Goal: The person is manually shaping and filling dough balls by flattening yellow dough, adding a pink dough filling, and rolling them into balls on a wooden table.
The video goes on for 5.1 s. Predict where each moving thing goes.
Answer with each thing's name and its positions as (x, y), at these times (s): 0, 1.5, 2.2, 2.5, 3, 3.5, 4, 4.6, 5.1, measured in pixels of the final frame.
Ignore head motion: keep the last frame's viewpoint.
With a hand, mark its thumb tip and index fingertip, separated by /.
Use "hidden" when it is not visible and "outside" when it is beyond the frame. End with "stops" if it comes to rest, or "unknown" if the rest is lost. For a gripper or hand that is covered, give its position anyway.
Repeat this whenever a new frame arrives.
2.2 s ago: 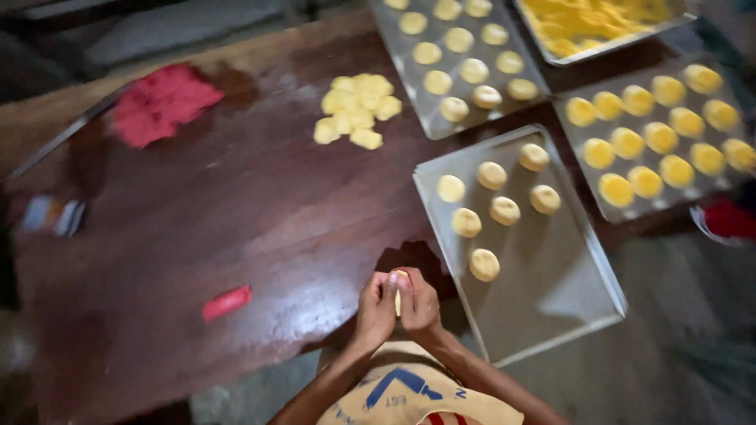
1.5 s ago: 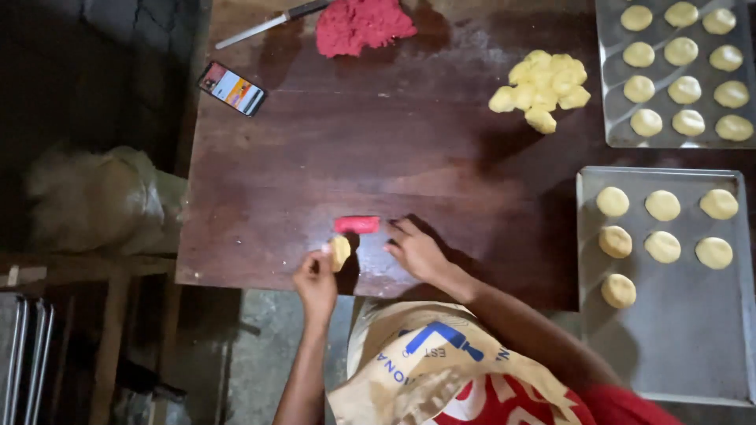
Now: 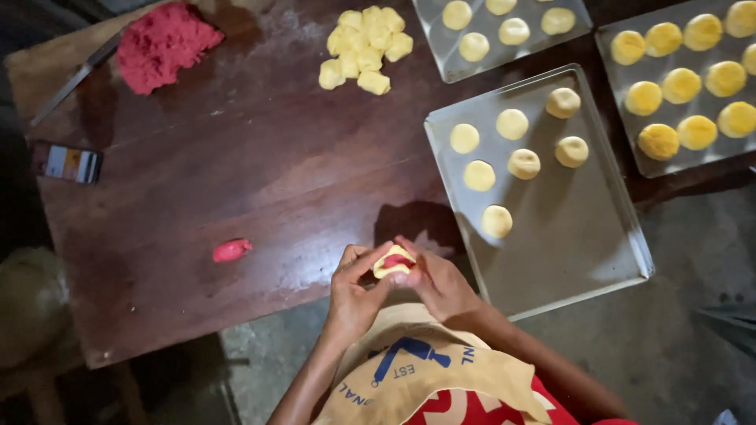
yellow dough piece: (393, 262) (358, 227) (361, 225) (359, 231) (492, 229) (554, 194) (534, 197) (537, 202) (537, 202)
yellow dough piece: (332, 74) (332, 74) (332, 74) (332, 74) (332, 74) (332, 74) (332, 74) (342, 79) (394, 229)
left hand: (404, 278)/(387, 243) (361, 234)/(360, 219) (357, 255)/(355, 225) (344, 241)/(347, 226) (288, 225)/(293, 221) (367, 264)/(366, 259) (341, 213)/(342, 209) (347, 80)/(339, 76) (384, 215)/(392, 222)
right hand: (407, 268)/(390, 247) (359, 231)/(360, 228) (359, 285)/(352, 236) (370, 231)/(371, 216) (495, 242)/(506, 227) (487, 241)/(500, 224) (511, 227)/(531, 193) (448, 279)/(450, 274) (409, 219)/(397, 211)

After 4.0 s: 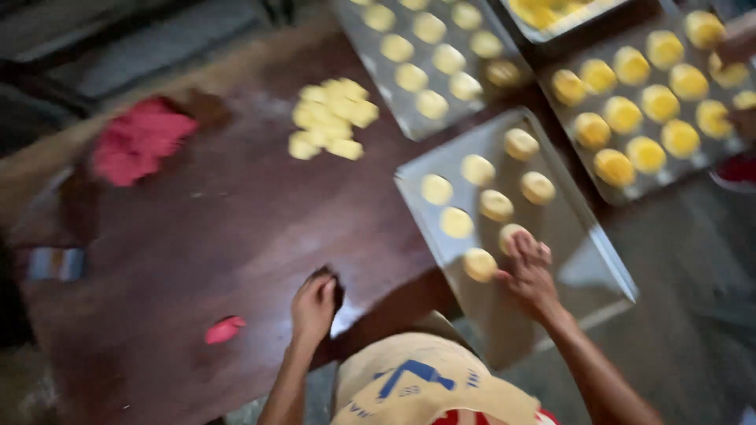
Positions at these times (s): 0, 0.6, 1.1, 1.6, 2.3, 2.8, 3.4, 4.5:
yellow dough piece: (304, 145) (316, 151) (381, 297) (271, 369) (214, 334) (295, 333) (415, 332) (342, 303)
pinch of pink filling: hidden hidden hidden hidden hidden (300, 331) (414, 331) hidden
left hand: (329, 280)/(330, 276) (320, 151)/(313, 148) (369, 282)/(379, 288) (264, 364)/(264, 362) (216, 328)/(215, 325) (304, 335)/(304, 316) (424, 349)/(405, 308) (337, 315)/(340, 283)
right hand: (497, 272)/(509, 236) (443, 336)/(445, 328) (393, 286)/(382, 277) (285, 354)/(281, 357) (245, 331)/(252, 322) (312, 353)/(308, 328) (420, 327)/(414, 307) (346, 307)/(342, 291)

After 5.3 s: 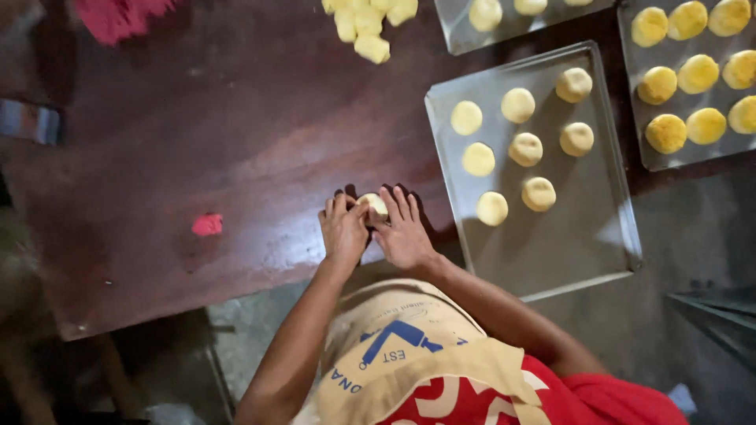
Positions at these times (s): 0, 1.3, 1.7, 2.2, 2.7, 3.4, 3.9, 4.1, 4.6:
yellow dough piece: (372, 208) (594, 225) (606, 182) (589, 177) (577, 184) stops
yellow dough piece: hidden outside outside outside (300, 14) (344, 171) (292, 259) (177, 275) (174, 228)
left hand: (364, 213)/(367, 212) (283, 190)/(285, 183) (340, 228)/(337, 220) (318, 249)/(314, 242) (312, 16)/(312, 27) (339, 175)/(338, 171) (289, 244)/(295, 247) (187, 265)/(191, 267) (186, 218)/(187, 221)
right hand: (370, 231)/(368, 211) (584, 242)/(606, 229) (538, 213)/(541, 209) (539, 210)/(576, 173) (480, 263)/(467, 255) (420, 215)/(412, 204) (304, 242)/(303, 249) (237, 246)/(235, 236) (202, 236)/(211, 229)

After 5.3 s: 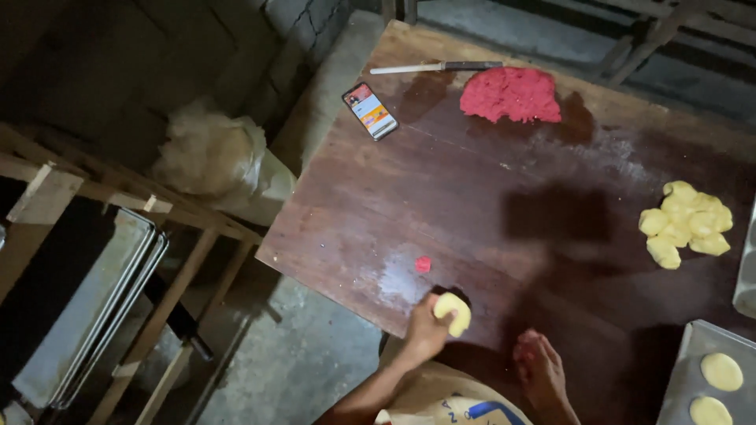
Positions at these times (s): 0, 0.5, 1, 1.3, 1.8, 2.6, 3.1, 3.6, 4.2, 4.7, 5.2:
yellow dough piece: (452, 314) (452, 325) (431, 308) (425, 293) (537, 360) (586, 385) (623, 420) outside outside (584, 372) (591, 379)
pinch of pink filling: (528, 342) (521, 335) (515, 327) (547, 352) (604, 389) (591, 386) (628, 423) hidden hidden hidden hidden
left hand: (454, 311)/(450, 303) (477, 305)/(462, 321) (454, 287)/(445, 304) (440, 269)/(431, 277) (537, 354)/(534, 338) (583, 383)/(591, 368) outside/(629, 408) outside outside (574, 376)/(590, 367) (584, 379)/(594, 375)
right hand: (528, 335)/(524, 340) (483, 295)/(479, 291) (509, 330)/(533, 305) (574, 340)/(554, 351) (603, 394)/(609, 374) (602, 392)/(615, 374) outside/(635, 406) outside outside (596, 379)/(598, 374) (567, 402)/(598, 381)

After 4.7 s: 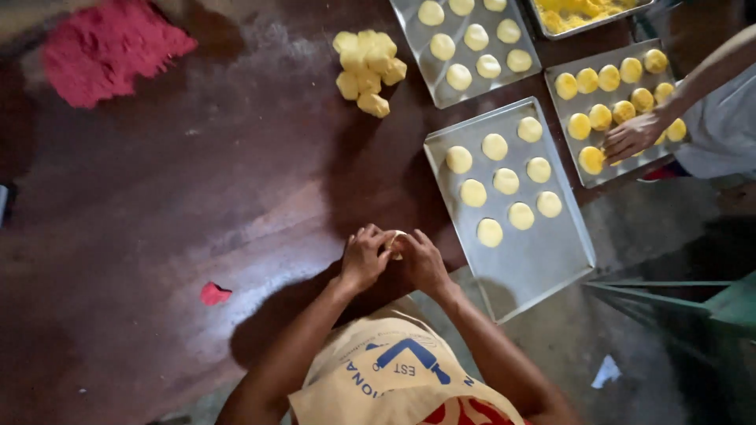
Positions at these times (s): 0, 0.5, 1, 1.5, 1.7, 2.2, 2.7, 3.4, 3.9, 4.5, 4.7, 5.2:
yellow dough piece: (396, 244) (398, 246) (395, 245) (464, 279) (521, 274) (505, 264) (507, 269) (503, 262) stops
yellow dough piece: (373, 105) (373, 105) (373, 105) (373, 105) (373, 105) (373, 105) (373, 105) (438, 221) (313, 328) (194, 369) (198, 345) (224, 295)
small pink dough roll: (215, 294) (215, 294) (215, 294) (215, 294) (215, 294) (215, 294) (215, 294) (215, 294) (215, 294) (232, 260) (268, 136) (281, 144)
left hand: (391, 255)/(395, 239) (398, 252)/(401, 242) (385, 260)/(391, 240) (337, 254)/(339, 248) (359, 250)/(359, 243) (389, 307)/(389, 296) (387, 160)/(392, 143) (429, 202)/(434, 208) (304, 331)/(303, 330) (167, 374)/(188, 378) (179, 342)/(190, 352) (239, 290)/(224, 296)
right hand: (401, 247)/(400, 242) (397, 282)/(402, 248) (404, 261)/(404, 240) (484, 289)/(487, 277) (527, 291)/(535, 284) (493, 295)/(514, 264) (511, 284)/(513, 267) (494, 242)/(478, 214) (337, 310)/(328, 307) (232, 256)/(228, 263) (278, 134)/(265, 140) (204, 35)/(207, 32)

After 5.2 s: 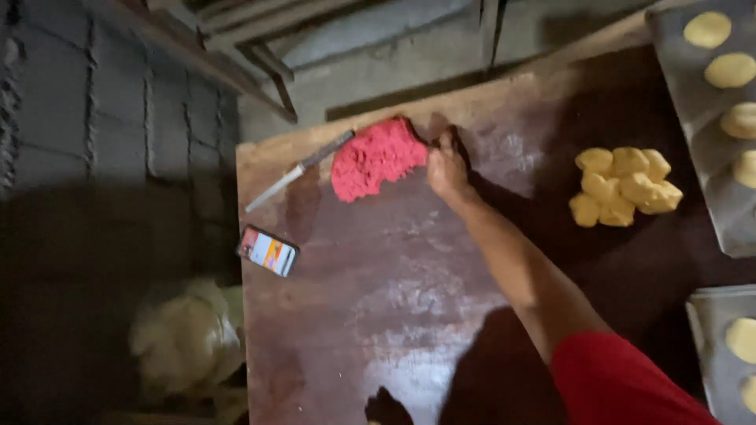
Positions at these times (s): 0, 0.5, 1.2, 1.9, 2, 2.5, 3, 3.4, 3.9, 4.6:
yellow dough piece: (391, 417) (424, 383) outside outside outside outside outside outside outside outside
small pink dough roll: (477, 294) (493, 323) outside hidden hidden hidden hidden hidden hidden hidden
left hand: (404, 380)/(391, 381) (415, 387)/(409, 373) outside outside outside outside outside outside outside outside/(559, 420)
right hand: (428, 162)/(430, 156) (484, 325)/(488, 313) outside outside outside outside outside outside outside outside

